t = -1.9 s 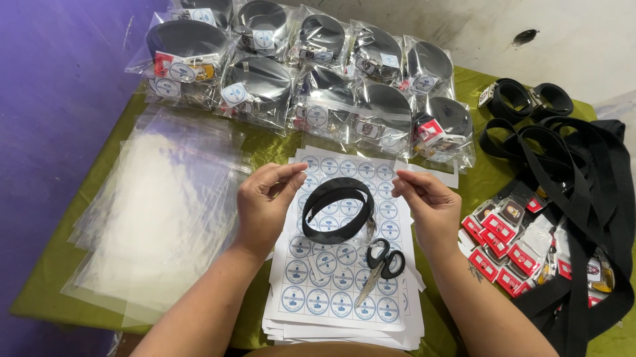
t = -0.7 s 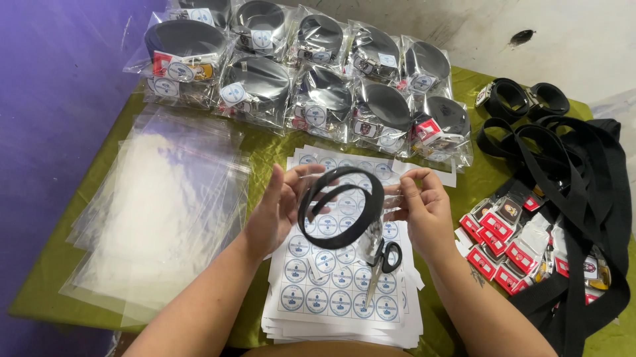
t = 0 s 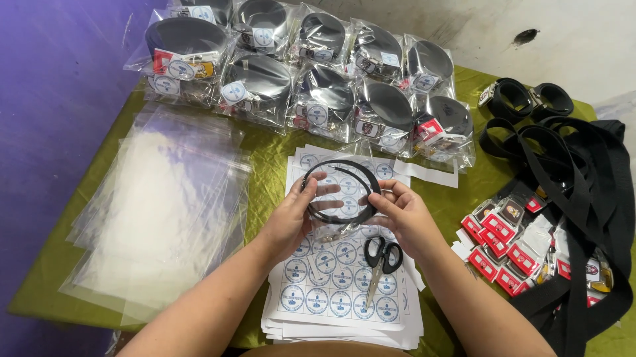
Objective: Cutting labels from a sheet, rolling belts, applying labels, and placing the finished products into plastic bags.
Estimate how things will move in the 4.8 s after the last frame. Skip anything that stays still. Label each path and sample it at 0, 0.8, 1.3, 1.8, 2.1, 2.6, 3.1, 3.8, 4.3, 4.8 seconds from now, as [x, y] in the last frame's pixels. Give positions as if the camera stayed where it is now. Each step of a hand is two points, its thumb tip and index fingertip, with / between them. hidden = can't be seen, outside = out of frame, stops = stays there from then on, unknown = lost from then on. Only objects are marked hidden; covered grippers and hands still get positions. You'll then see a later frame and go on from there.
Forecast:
coiled black belt in clear bag: [341, 193] [350, 182] [316, 98] [258, 70] [255, 72] [262, 77] stops
black belt with buckle and red tag: hidden hidden hidden hidden hidden hidden hidden [549, 187] [538, 191] [511, 202]
left hand: [311, 177]/[325, 175] [319, 185]/[319, 175] [298, 173]/[319, 179] [299, 175]/[317, 181] [301, 177]/[319, 182] [319, 189]/[326, 188] [346, 261]/[347, 214] [344, 236]/[343, 212] [349, 228]/[349, 207] [400, 213]/[404, 186]
right hand: [372, 196]/[371, 186] [378, 192]/[373, 188] [349, 105]/[346, 102] [282, 64]/[300, 65] [283, 70]/[303, 52] [375, 117]/[376, 99] [505, 208]/[513, 204] [548, 205]/[570, 191] unknown

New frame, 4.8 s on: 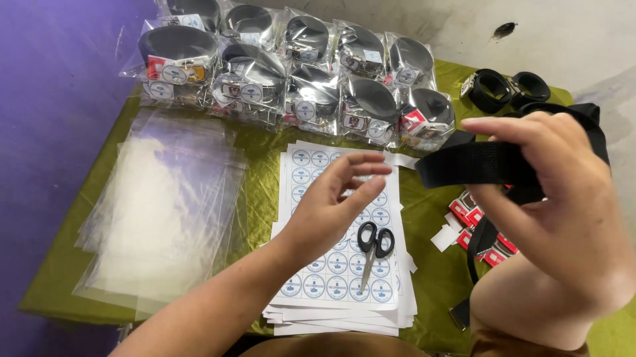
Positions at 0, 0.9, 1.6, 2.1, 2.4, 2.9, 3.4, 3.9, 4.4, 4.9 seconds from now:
black belt with buckle and red tag: [477, 164] [468, 137] [389, 150] [391, 153] [428, 134] [430, 124] [385, 141] [350, 199] [372, 213] [390, 217]
left hand: [381, 183]/[386, 162] [342, 156]/[339, 163] [367, 150]/[355, 157] [367, 157]/[350, 169] [366, 160]/[350, 174] [364, 152]/[359, 169] [321, 150]/[327, 144] [336, 197]/[336, 196] [345, 226]/[338, 199] [335, 225]/[336, 227]
right hand: [476, 169]/[472, 128] outside/[630, 142] [474, 94]/[445, 104] [422, 141]/[407, 137] [496, 97]/[481, 92] [507, 88]/[486, 86] [428, 136]/[427, 139] [362, 197]/[369, 192] [419, 216]/[423, 217] [464, 224]/[460, 215]

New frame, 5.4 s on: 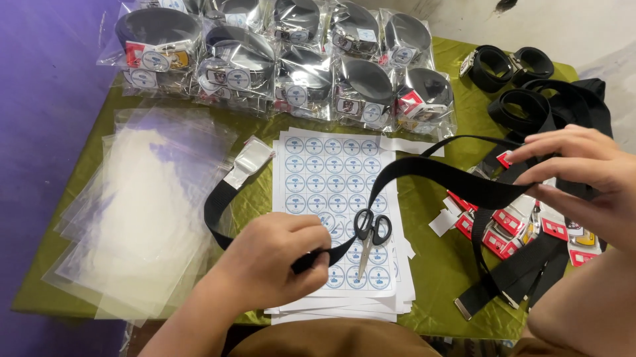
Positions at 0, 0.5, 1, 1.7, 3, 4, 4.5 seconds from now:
black belt with buckle and red tag: [370, 203] [352, 199] [369, 205] [351, 196] [324, 161] [329, 169] [340, 177]
black-handled scissors: [369, 239] [369, 239] [369, 239] [369, 239] [367, 237] [396, 252] [396, 252]
left hand: [321, 256]/[313, 260] [325, 253]/[315, 258] [335, 250]/[328, 252] [353, 241]/[355, 246] [327, 193]/[326, 193] [333, 215]/[332, 198] [325, 212]/[330, 205]
right hand: [528, 191]/[520, 186] [442, 173]/[432, 175] [351, 148]/[347, 151] [380, 213]/[364, 199] [375, 227]/[362, 218] [343, 206]/[337, 197] [371, 210]/[369, 203]

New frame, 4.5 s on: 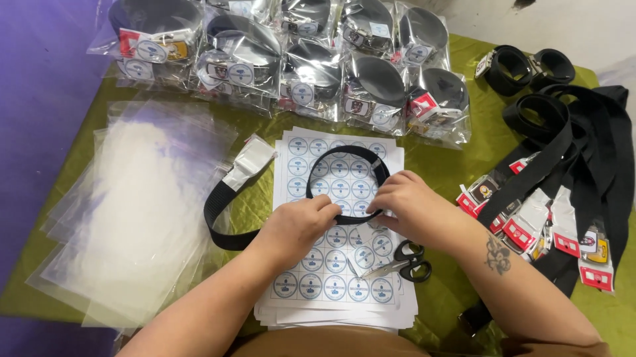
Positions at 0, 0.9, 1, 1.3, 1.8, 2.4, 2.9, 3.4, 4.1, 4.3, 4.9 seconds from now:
left hand: [327, 222]/[333, 215] [332, 220]/[332, 208] [332, 221]/[333, 207] [332, 223]/[331, 214] [329, 222]/[327, 215] [315, 216]/[334, 201] [314, 210]/[330, 192] [303, 206]/[328, 177] [319, 209]/[321, 202] [323, 210]/[326, 202] [316, 205]/[320, 200]
right hand: [376, 222]/[375, 214] [347, 229]/[341, 213] [346, 229]/[341, 217] [376, 217]/[369, 217] [351, 227]/[342, 218] [375, 225]/[368, 207] [364, 216]/[361, 213] [372, 211]/[368, 211] [361, 212]/[355, 209] [373, 203]/[367, 204] [371, 204]/[365, 206]

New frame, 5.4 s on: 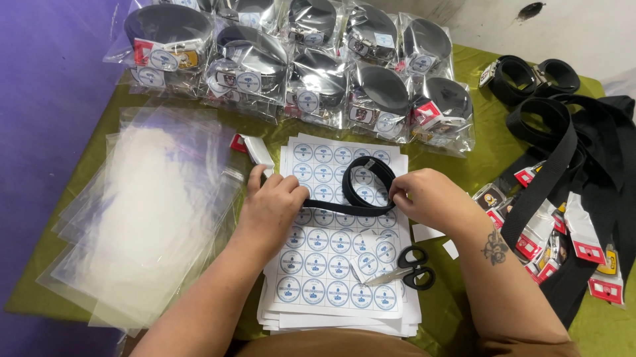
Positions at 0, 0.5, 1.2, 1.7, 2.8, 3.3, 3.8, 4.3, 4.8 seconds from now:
black belt with buckle and red tag: [365, 188] [365, 194] [359, 203] [344, 201] [343, 182] [343, 176] stops
left hand: [293, 202]/[302, 200] [292, 199]/[303, 196] [308, 203]/[325, 195] [300, 200]/[316, 192] [317, 199]/[324, 191] [347, 299]/[348, 248] [300, 175]/[307, 133] [216, 214]/[194, 186] [239, 239]/[206, 170]
right hand: [395, 195]/[402, 203] [397, 185]/[390, 168] [369, 181]/[365, 177] [328, 228]/[336, 184] [349, 224]/[352, 201] [350, 206]/[355, 192] [356, 203]/[360, 186] stops

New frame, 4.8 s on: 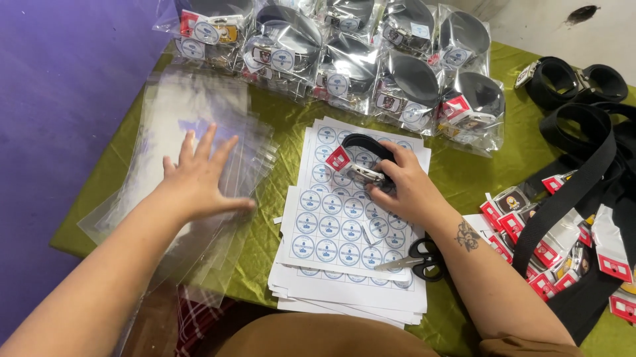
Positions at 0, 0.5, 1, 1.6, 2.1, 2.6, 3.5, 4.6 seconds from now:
stack of clear plastic bags: [179, 178] [187, 173] [191, 171] [192, 169] [189, 179] [188, 175] stops
single clear plastic bag: hidden hidden hidden hidden [158, 147] [168, 149] [277, 177] [261, 167]
left hand: [257, 209]/[232, 142] [251, 188]/[233, 147] [231, 181]/[250, 173] [193, 229]/[213, 227] [226, 124]/[194, 92] [211, 122]/[206, 94] [319, 200]/[321, 179] [272, 186]/[266, 170]

